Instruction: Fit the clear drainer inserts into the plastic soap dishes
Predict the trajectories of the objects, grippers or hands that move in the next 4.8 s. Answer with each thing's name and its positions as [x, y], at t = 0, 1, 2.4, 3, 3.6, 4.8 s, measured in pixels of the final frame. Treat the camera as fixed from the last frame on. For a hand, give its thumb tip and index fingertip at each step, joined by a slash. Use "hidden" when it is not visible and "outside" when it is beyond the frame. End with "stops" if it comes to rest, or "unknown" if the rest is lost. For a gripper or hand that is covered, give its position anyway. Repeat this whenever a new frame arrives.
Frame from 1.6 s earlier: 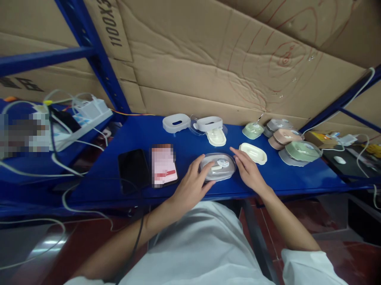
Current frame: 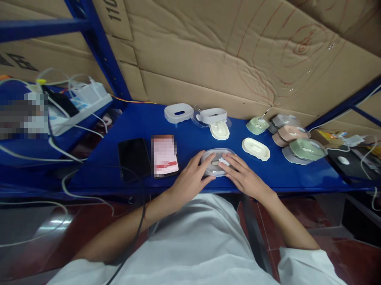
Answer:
grey soap dish with clear lid: [217, 162] [223, 169] [260, 120] [259, 118] [258, 120] [266, 117]
cream soap dish base: [256, 149] [256, 149] [256, 149] [256, 149] [256, 149] [220, 164]
left hand: [212, 176]/[216, 155] [219, 183]/[220, 157] [213, 175]/[217, 168] [213, 177]/[217, 171] [213, 177]/[215, 174] [212, 176]/[217, 166]
right hand: [228, 175]/[219, 162] [225, 183]/[225, 163] [268, 129]/[268, 115] [258, 127]/[261, 112] [256, 125]/[263, 109] [219, 120]/[214, 114]

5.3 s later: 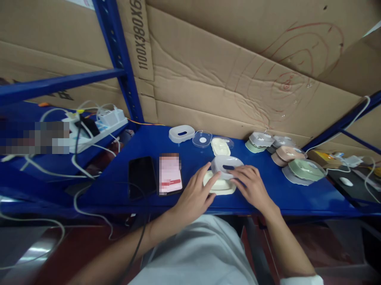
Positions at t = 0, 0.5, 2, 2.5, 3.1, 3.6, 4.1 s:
grey slotted soap dish body: [227, 166] [223, 176] [220, 175] [219, 179] [219, 179] [220, 179] [225, 180]
clear oval insert: [227, 144] [227, 144] [236, 149] [221, 171] [219, 175] [221, 175] [226, 176]
left hand: [212, 191]/[221, 173] [214, 192]/[221, 181] [212, 188]/[214, 182] [211, 191]/[213, 176] [214, 190]/[213, 170] stops
right hand: [234, 180]/[226, 169] [228, 191]/[219, 181] [238, 158]/[238, 147] [229, 182]/[228, 169] [227, 191]/[223, 178] [228, 192]/[226, 175] [235, 192]/[233, 176]

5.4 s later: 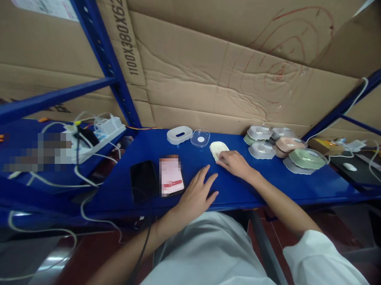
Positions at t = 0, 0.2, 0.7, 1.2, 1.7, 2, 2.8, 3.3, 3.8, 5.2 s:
cream soap dish base: [219, 152] [219, 166] [218, 178] [213, 181] hidden hidden hidden hidden hidden hidden
grey slotted soap dish body: [179, 135] [179, 135] [178, 134] [222, 156] [215, 175] [218, 177] [215, 175] [216, 175] [216, 172] [245, 180]
clear oval insert: [201, 139] [201, 139] [201, 139] [201, 139] [201, 139] [201, 139] [200, 139] [220, 153] [222, 150] [247, 175]
left hand: [215, 191]/[217, 175] [215, 190]/[219, 173] [212, 193]/[223, 188] [218, 194]/[222, 180] [216, 192]/[217, 171] [218, 195]/[220, 174] [212, 186]/[215, 181] [213, 186]/[216, 182] [207, 183]/[212, 170] [221, 203]/[230, 184]
right hand: [217, 163]/[218, 160] [229, 170]/[228, 173] [184, 140]/[179, 136] [224, 166]/[219, 157] [218, 190]/[206, 179] [224, 195]/[211, 182] [208, 148]/[203, 143] [230, 142]/[230, 139] [226, 156]/[223, 147] [254, 192]/[253, 177]

